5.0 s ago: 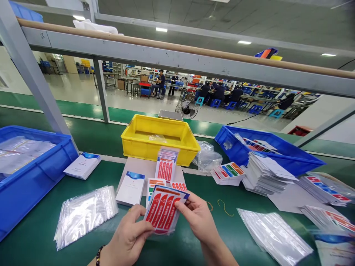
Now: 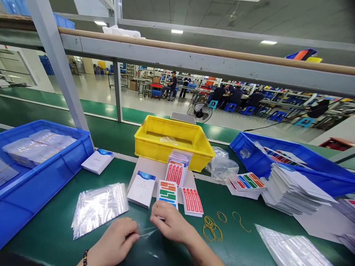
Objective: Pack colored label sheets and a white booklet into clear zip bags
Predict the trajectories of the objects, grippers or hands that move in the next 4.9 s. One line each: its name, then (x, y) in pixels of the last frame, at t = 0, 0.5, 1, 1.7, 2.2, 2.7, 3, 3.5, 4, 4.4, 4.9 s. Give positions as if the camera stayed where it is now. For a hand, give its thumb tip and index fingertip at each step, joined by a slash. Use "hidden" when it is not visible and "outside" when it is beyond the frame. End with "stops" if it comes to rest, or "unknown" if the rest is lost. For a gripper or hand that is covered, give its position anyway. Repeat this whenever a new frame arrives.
clear zip bag: (145, 238) (200, 237) (200, 237) (200, 237) (200, 237) (200, 237) (200, 237) (200, 237) (200, 237) (200, 237) (184, 233)
white booklet with blue top: (141, 188) (139, 200) (143, 231) (155, 238) (166, 236) (171, 234) (169, 233) (165, 230) (166, 231) (173, 234) (182, 212)
multicolored label sheet: (168, 194) (168, 194) (168, 200) (175, 200) (166, 237) (172, 235) (169, 232) (165, 229) (166, 232) (173, 235) (183, 212)
red label sheet: (192, 200) (192, 200) (192, 200) (192, 200) (192, 200) (194, 196) (192, 195) (198, 198) (169, 223) (176, 231) (186, 212)
left hand: (138, 235)/(137, 245) (127, 207)/(139, 223) (142, 221)/(147, 225) (153, 225)/(160, 233) (162, 226)/(166, 234) (170, 222)/(174, 230) (169, 221)/(170, 228) (165, 215)/(167, 221) (164, 219)/(170, 225) (172, 236)/(173, 240) (163, 231)/(169, 238)
right hand: (152, 219)/(152, 224) (144, 216)/(143, 221) (175, 191)/(174, 183) (188, 186)/(188, 192) (193, 196)/(191, 200) (188, 196)/(196, 195) (186, 198)/(192, 197) (199, 198)/(204, 197) (172, 220)/(177, 228) (186, 218)/(181, 214) (197, 207)/(190, 200)

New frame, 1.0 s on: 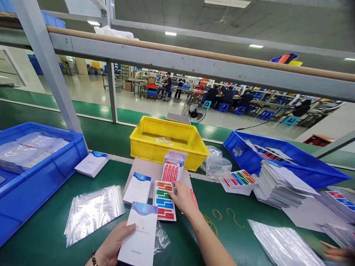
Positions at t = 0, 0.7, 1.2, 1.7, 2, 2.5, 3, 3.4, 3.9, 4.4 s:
clear zip bag: (160, 239) (160, 239) (160, 239) (160, 239) (160, 239) (160, 239) (160, 239) (160, 239) (171, 234) (166, 232)
white booklet with blue top: (139, 233) (152, 240) (163, 237) (168, 235) (166, 234) (162, 231) (163, 232) (170, 235) (178, 212) (167, 228)
multicolored label sheet: (165, 201) (171, 200) (164, 238) (170, 235) (167, 233) (162, 229) (163, 232) (170, 235) (180, 212) (170, 228)
red label sheet: (192, 199) (192, 199) (192, 199) (190, 196) (188, 194) (194, 197) (165, 224) (172, 232) (182, 212) (170, 228)
left hand: (139, 223)/(144, 227) (150, 226)/(157, 234) (158, 227)/(162, 235) (167, 223)/(170, 230) (166, 222)/(167, 229) (162, 216)/(164, 222) (161, 220)/(167, 225) (168, 237)/(170, 241) (159, 232)/(166, 239) (159, 231)/(167, 237)
right hand: (172, 191)/(170, 183) (184, 186)/(184, 192) (189, 195)/(187, 200) (184, 195)/(192, 194) (183, 198)/(188, 197) (195, 197)/(200, 195) (168, 220)/(173, 229) (182, 218)/(178, 214) (193, 206)/(186, 200) (175, 243)/(171, 240)

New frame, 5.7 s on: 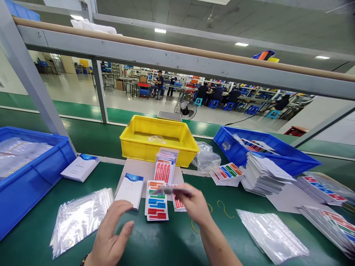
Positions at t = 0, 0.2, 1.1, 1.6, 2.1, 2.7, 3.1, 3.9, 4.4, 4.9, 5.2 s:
clear zip bag: (169, 191) (170, 169) (163, 173) stops
white booklet with blue top: (169, 191) (170, 169) hidden hidden hidden hidden hidden hidden hidden hidden hidden
multicolored label sheet: (169, 191) (170, 169) hidden hidden hidden hidden hidden hidden hidden hidden hidden
red label sheet: (169, 191) (170, 169) (163, 173) stops
clear zip bag: hidden hidden (118, 218) (129, 232) (133, 231) (134, 224) (129, 224) (134, 224) (138, 228) (148, 253) (151, 248)
left hand: (131, 221)/(133, 208) (119, 209)/(121, 209) (118, 218)/(115, 232) (135, 216)/(133, 233) (139, 224)/(134, 241) (140, 225)/(132, 236) (140, 220)/(133, 236) (142, 229)/(138, 243) (143, 228)/(138, 247) (152, 247)/outside (148, 243)/(139, 263)
right hand: (176, 191)/(172, 192) (175, 171)/(174, 171) (151, 199)/(149, 201) (139, 230)/(131, 220) (143, 225)/(144, 237) (145, 222)/(144, 237) (144, 223)/(143, 235) (146, 225)/(146, 237) (141, 235)/(145, 244) (148, 250)/outside (151, 233)/(164, 250)

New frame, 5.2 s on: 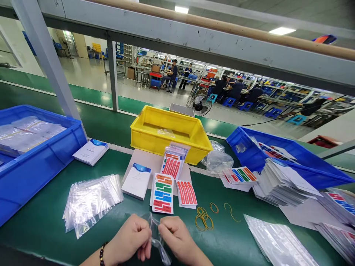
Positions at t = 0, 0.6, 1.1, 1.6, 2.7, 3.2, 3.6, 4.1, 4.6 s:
clear zip bag: (157, 238) (157, 239) (147, 254) (189, 244) stops
white booklet with blue top: (136, 180) (136, 180) (136, 180) (136, 180) (146, 229) (162, 229) (161, 226) stops
multicolored label sheet: (163, 193) (163, 193) (163, 193) (163, 193) (167, 186) (162, 229) (162, 227) (159, 225) (161, 228)
red label sheet: (186, 193) (186, 193) (186, 193) (186, 193) (186, 193) (186, 193) (186, 189) (190, 193) (162, 222)
left hand: (154, 233)/(145, 250) (149, 231)/(156, 233) (138, 246)/(137, 259) (124, 202)/(135, 221) (142, 228)/(146, 229) (161, 218)/(165, 223) (161, 212)/(161, 218) (161, 210)/(161, 217) (154, 207)/(164, 215)
right hand: (158, 224)/(169, 242) (162, 236)/(155, 239) (149, 207)/(146, 211) (137, 202)/(135, 197) (179, 176)/(177, 181) (181, 195)/(178, 198) (181, 191)/(184, 190) (190, 192)/(197, 188) (168, 213)/(172, 221)

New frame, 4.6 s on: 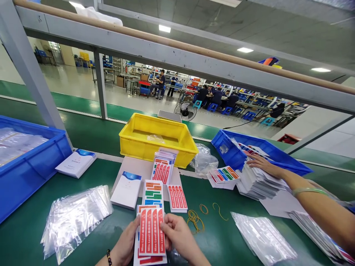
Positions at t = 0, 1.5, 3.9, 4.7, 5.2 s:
clear zip bag: (174, 256) (156, 238) (149, 243) (161, 171) (161, 173)
white booklet with blue top: (150, 236) (156, 238) (149, 243) (162, 171) hidden
multicolored label sheet: (150, 237) (158, 240) (152, 245) (162, 171) hidden
red label sheet: (151, 231) (156, 238) (149, 243) (162, 171) (161, 173)
clear zip bag: hidden hidden hidden (85, 208) (109, 220)
left hand: (145, 216)/(155, 223) (145, 242)/(152, 246) (140, 250)/(142, 228) (92, 214)/(85, 225) (105, 221)/(98, 236)
right hand: (158, 221)/(164, 229) (167, 249)/(165, 240) (164, 233)/(158, 241) (165, 177)/(169, 172) (159, 192)/(156, 197)

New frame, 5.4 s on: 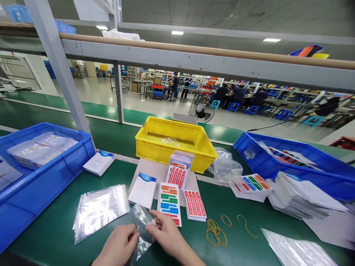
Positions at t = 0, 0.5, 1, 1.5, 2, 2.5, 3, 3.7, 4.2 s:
clear zip bag: (141, 229) (140, 243) (146, 227) (151, 233) (144, 250) (138, 253) (138, 253) hidden hidden
white booklet with blue top: (143, 190) (143, 190) (143, 190) (143, 190) (142, 190) (139, 226) (143, 238) (155, 245) (176, 239)
multicolored label sheet: (170, 203) (170, 203) (170, 203) (170, 203) (170, 203) (170, 203) (169, 205) (172, 216) (174, 238)
left hand: (138, 231)/(131, 244) (147, 221)/(143, 236) (150, 233)/(142, 245) (144, 234)/(150, 237) (141, 244)/(136, 256) (136, 214)/(143, 222) (142, 232)/(147, 235) (152, 223)/(164, 236) (174, 228)/(178, 239)
right hand: (149, 224)/(146, 214) (147, 235)/(143, 230) (158, 219)/(157, 229) (158, 233)/(151, 239) (144, 207)/(141, 196) (153, 223)/(149, 222) (175, 197)/(177, 191) (183, 198)/(179, 202) (190, 201)/(194, 198)

